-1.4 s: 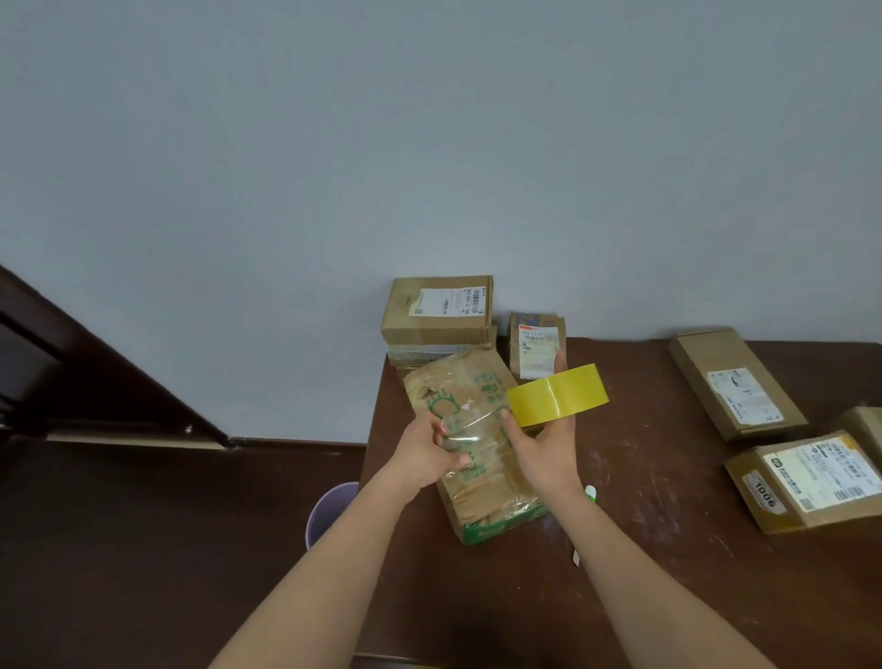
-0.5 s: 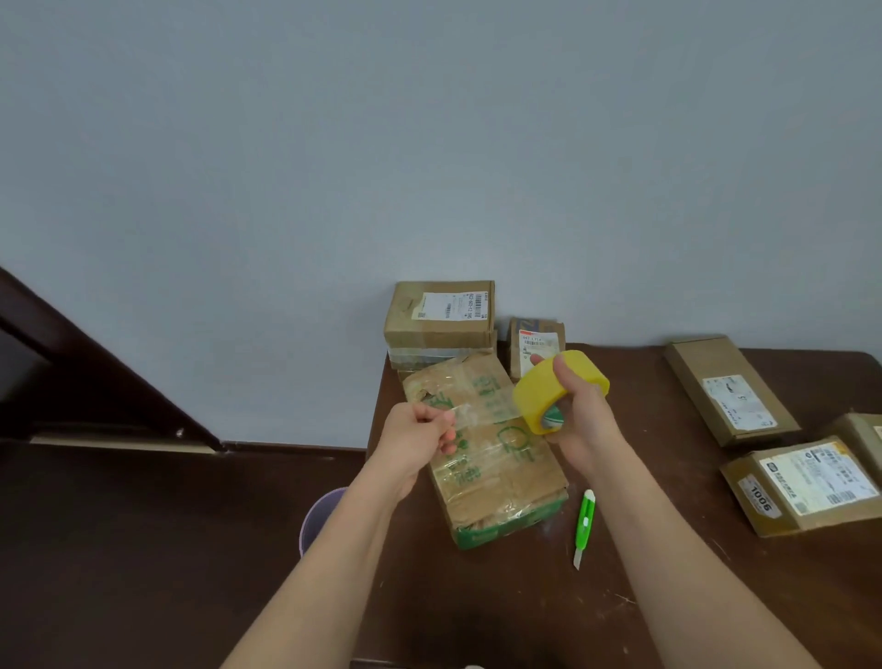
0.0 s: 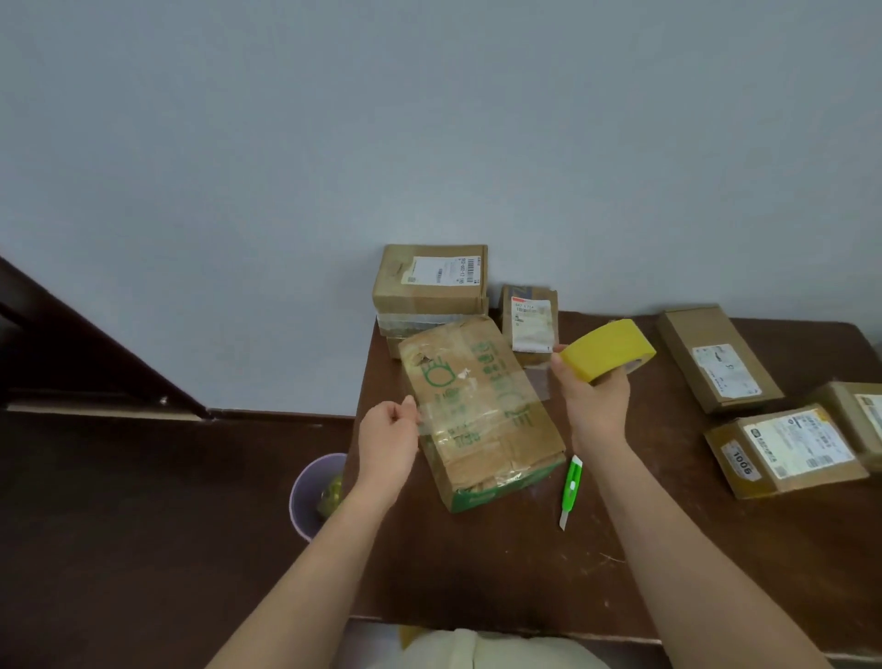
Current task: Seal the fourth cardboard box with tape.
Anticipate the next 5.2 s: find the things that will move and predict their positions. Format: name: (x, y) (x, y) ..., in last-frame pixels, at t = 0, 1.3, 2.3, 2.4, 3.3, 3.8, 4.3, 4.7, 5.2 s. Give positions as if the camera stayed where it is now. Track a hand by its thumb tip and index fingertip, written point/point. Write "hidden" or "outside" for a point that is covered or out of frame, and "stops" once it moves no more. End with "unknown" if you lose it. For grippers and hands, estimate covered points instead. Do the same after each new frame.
cardboard box with green print: (481, 411) (473, 406) (477, 402) (474, 401) (478, 393) (475, 392) (469, 402) (447, 405) (414, 428)
yellow tape roll: (606, 352) (581, 375) (585, 382) (580, 383) (583, 387) (585, 390) (563, 398) (554, 393) (505, 379)
left hand: (406, 394)/(418, 423) (413, 437)/(419, 445) (428, 379)/(416, 388) (420, 373)/(425, 392) (500, 373)/(480, 335) (538, 363)/(469, 327) (502, 367)/(449, 317) (447, 361)/(394, 324) (367, 383)/(321, 372)
right hand: (554, 356)/(565, 349) (533, 379)/(546, 376) (532, 386)/(546, 389) (531, 388)/(545, 390) (529, 388)/(541, 398) (538, 386)/(543, 407) (546, 365)/(557, 364) (515, 378)/(546, 355) (454, 381)/(494, 330)

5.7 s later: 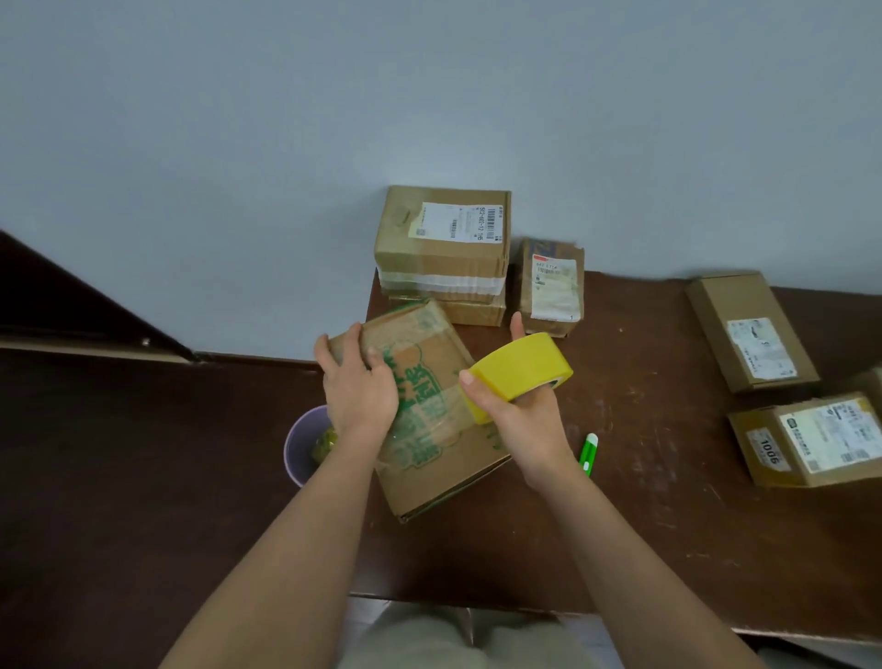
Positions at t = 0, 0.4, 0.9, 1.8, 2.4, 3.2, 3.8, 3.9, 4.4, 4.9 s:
cardboard box with green print: (418, 408) (429, 404) (430, 403) (426, 403) (442, 402) (492, 429) (482, 424) (483, 425) stops
yellow tape roll: (517, 374) (557, 348) (546, 358) (535, 362) (563, 352) (528, 392) (592, 398) (592, 397) (638, 353) (618, 363)
left hand: (365, 347)/(356, 324) (366, 348)/(355, 325) (366, 347)/(353, 325) (478, 371)/(460, 333) (487, 352)/(482, 340) (489, 360)/(419, 313) (447, 396)/(397, 347) stops
right hand: (462, 373)/(522, 309) (504, 346)/(561, 296) (502, 350)/(524, 332) (490, 373)/(494, 367) (529, 342)/(523, 330) (468, 407)/(470, 368) (539, 397)/(549, 374) (543, 396)/(544, 386) (581, 364)/(598, 342) (571, 377)/(576, 365)

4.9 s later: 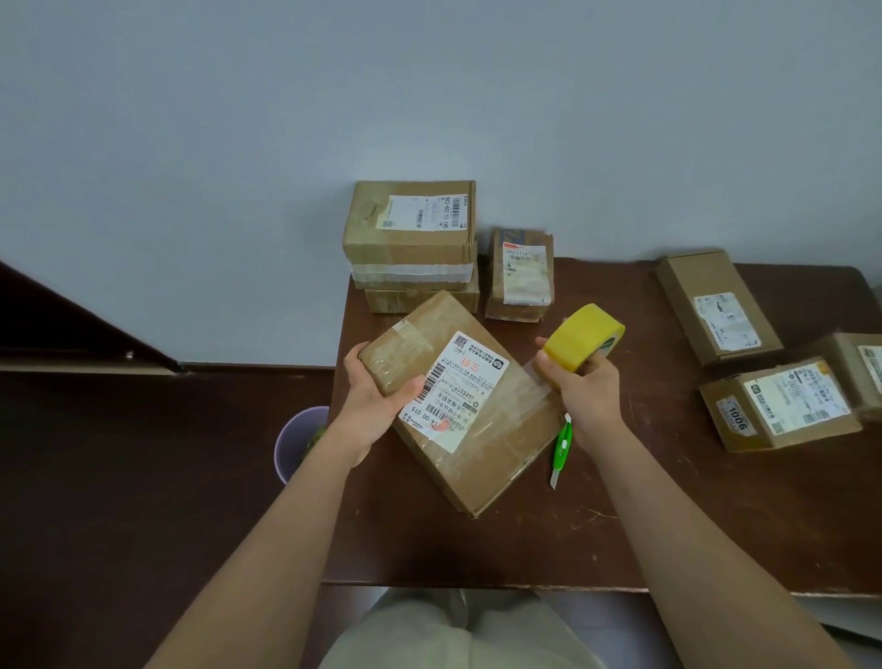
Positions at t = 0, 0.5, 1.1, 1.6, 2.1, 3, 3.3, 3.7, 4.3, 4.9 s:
cardboard box with green print: (462, 401) (468, 400) (454, 395) (454, 399) (458, 415) (433, 426) (433, 425) (432, 422) (441, 421) (443, 420)
yellow tape roll: (583, 338) (561, 355) (558, 363) (567, 338) (507, 355) (510, 382) (511, 378) (508, 362) (515, 362) (546, 344)
left hand: (426, 380)/(374, 338) (425, 381)/(377, 319) (531, 345)/(502, 317) (502, 346)/(491, 312) (435, 391)/(444, 384) (410, 391)/(374, 362) stops
right hand: (539, 355)/(544, 343) (525, 362)/(527, 351) (524, 370)/(523, 374) (528, 342)/(528, 338) (456, 379)/(457, 369) (463, 400)/(468, 370) (468, 394)/(476, 341) (464, 399)/(465, 368) (498, 352)/(493, 345) (529, 343)/(524, 322)

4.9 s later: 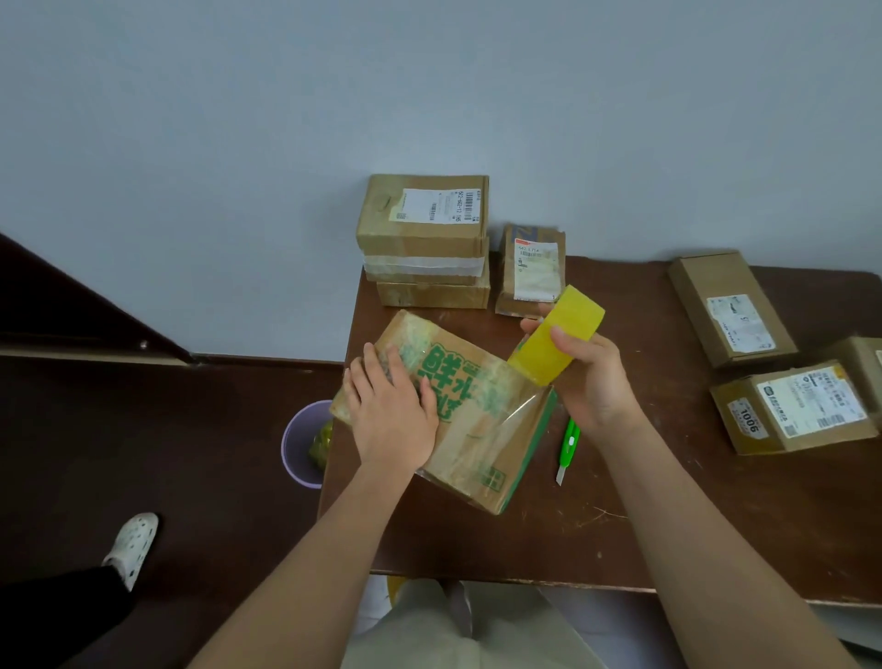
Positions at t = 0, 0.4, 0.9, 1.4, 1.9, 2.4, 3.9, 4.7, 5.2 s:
cardboard box with green print: (451, 411) (452, 411) (451, 398) (450, 397) (451, 398) (449, 397) (443, 395) (451, 375) (470, 377)
yellow tape roll: (557, 335) (562, 333) (557, 325) (553, 318) (557, 334) (555, 331) (555, 345) (570, 286) (561, 285)
left hand: (419, 378)/(385, 354) (416, 383)/(385, 356) (422, 357)/(402, 327) (424, 357)/(403, 328) (423, 354)/(402, 327) (355, 351)/(343, 353) (494, 358)/(450, 326) (478, 293)/(459, 259) (493, 383)/(458, 335)
right hand: (540, 334)/(535, 314) (540, 337)/(538, 318) (528, 325)/(525, 320) (522, 321)/(522, 317) (535, 333)/(533, 329) (520, 324)/(524, 327) (526, 332)/(515, 333) (542, 294)/(514, 293) (528, 306)/(518, 318)

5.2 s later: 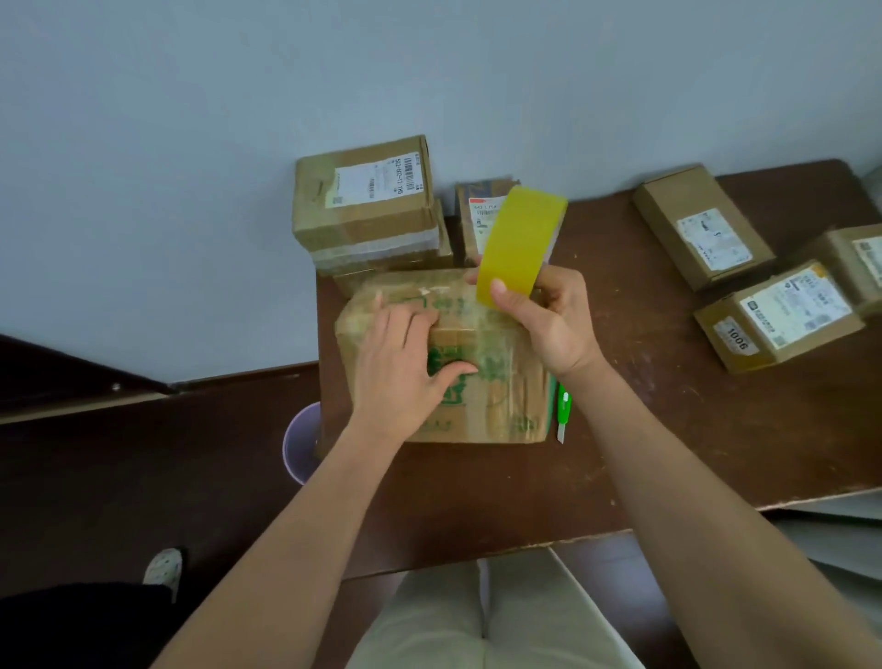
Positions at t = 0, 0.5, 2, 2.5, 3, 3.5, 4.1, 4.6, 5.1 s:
yellow tape roll: (521, 246) (526, 310) (534, 345) (556, 341) (554, 341) (555, 343) (555, 344) (555, 343) (542, 327)
green utility knife: (564, 408) (564, 408) (612, 451) (589, 446) (573, 447) (582, 442) (577, 440) (571, 439) (623, 465)
left hand: (471, 362)/(426, 319) (535, 374)/(507, 295) (534, 410)/(531, 394) (525, 412)/(514, 364) (520, 414)/(517, 375) (520, 414)/(517, 378) (519, 415)/(518, 381) (517, 414)/(518, 381) (499, 384)/(489, 362)
right hand: (490, 276)/(483, 289) (501, 345)/(494, 350) (608, 438)/(601, 445) (589, 436)/(581, 453) (573, 438)/(568, 445) (588, 432)/(582, 440) (579, 429)/(575, 438) (571, 428)/(568, 437) (629, 455)/(620, 460)

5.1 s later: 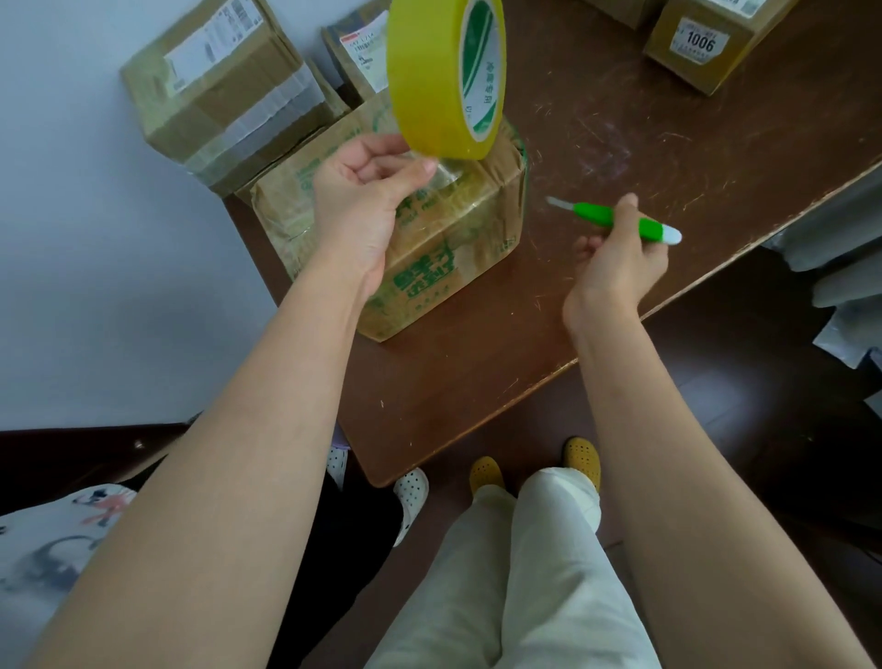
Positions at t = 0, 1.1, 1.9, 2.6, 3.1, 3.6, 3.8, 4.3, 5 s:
yellow tape roll: (446, 73) (660, 66) (738, 127) (698, 143) (710, 132) stops
green utility knife: (619, 221) (571, 238) (571, 238) (571, 238) (571, 238) (571, 238) (571, 238) hidden hidden
left hand: (433, 176)/(409, 154) (556, 104)/(592, 74) (647, 198)/(628, 183) (642, 182)/(608, 159) (541, 5)/(545, 4) (285, 112)/(306, 175) (279, 109)/(312, 177) (282, 113)/(311, 172) (274, 113)/(311, 177)
right hand: (620, 202)/(612, 213) (721, 8)/(651, 46) (672, 161)/(709, 141) (655, 186)/(672, 172) (636, 171)/(645, 157) (434, 111)/(474, 73) (431, 121)/(473, 90) (457, 31)/(474, 77) (434, 63)/(486, 78)

